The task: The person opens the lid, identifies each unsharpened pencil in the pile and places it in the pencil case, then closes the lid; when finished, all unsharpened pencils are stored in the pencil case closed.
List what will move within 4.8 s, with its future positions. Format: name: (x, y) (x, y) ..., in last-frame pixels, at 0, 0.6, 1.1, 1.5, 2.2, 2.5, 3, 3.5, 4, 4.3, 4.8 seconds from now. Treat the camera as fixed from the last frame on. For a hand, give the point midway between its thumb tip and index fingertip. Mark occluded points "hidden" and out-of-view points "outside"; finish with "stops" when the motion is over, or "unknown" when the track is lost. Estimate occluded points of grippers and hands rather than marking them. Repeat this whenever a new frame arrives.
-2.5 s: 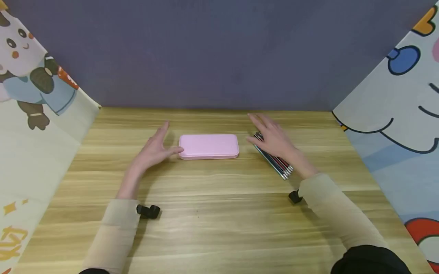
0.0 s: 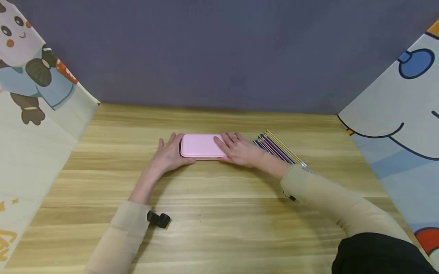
pink pencil case: (210, 146) (210, 146) (211, 146) (212, 141) (212, 136) stops
right hand: (218, 149) (219, 147) (221, 136) (226, 122) (235, 111) (236, 111) (239, 108) (271, 119) (289, 135) (289, 139) (288, 143)

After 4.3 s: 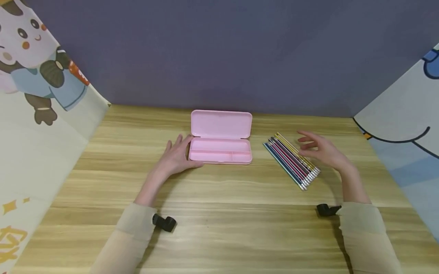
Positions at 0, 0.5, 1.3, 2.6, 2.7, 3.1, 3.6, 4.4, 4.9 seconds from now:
yellow striped pencil: (298, 151) (298, 151) (299, 152) (248, 125) (242, 125) (226, 131) (218, 142) (221, 149) (221, 149)
right hand: (301, 142) (300, 147) (299, 148) (250, 125) (243, 124) (225, 129) (219, 143) (223, 147) (234, 137)

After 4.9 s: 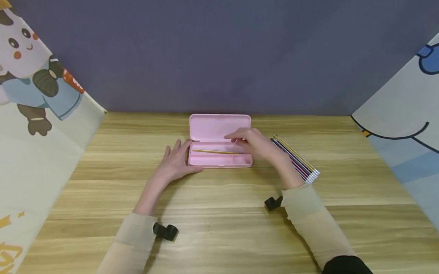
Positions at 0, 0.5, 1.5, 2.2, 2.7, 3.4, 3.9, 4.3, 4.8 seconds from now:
yellow striped pencil: (296, 155) (296, 155) (296, 155) (297, 154) (298, 155) (296, 148) (256, 136) (230, 137) (221, 144)
right hand: (233, 140) (280, 134) (294, 150) (293, 152) (293, 152) (294, 143) (257, 135) (229, 136) (220, 143)

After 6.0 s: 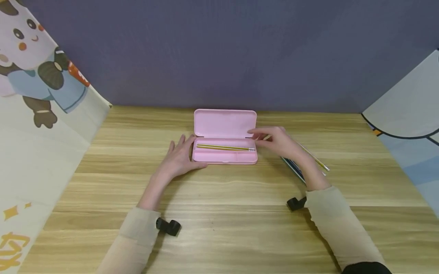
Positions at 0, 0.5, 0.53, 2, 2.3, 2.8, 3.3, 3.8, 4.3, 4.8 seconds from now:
black striped pencil: hidden hidden hidden (300, 157) (300, 156) (301, 155) (277, 143) (241, 137) (226, 142) (224, 144)
right hand: (254, 137) (288, 141) (290, 142) (297, 152) (298, 153) (299, 150) (277, 141) (244, 137) (228, 142) (223, 145)

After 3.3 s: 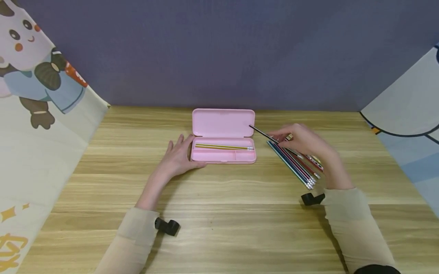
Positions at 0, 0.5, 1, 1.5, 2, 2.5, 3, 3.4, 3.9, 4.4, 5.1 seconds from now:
black striped pencil: (276, 142) (239, 136) (224, 141) (222, 144) stops
right hand: (276, 140) (242, 137) (226, 141) (221, 144) (222, 143) (254, 132) (282, 141) (287, 148) (287, 152) stops

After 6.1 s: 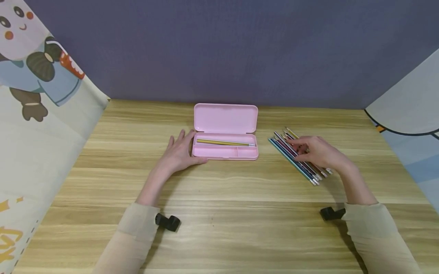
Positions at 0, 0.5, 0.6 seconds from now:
dark blue striped pencil: (297, 155) (279, 141) hidden
right hand: (293, 149) (277, 137) unknown

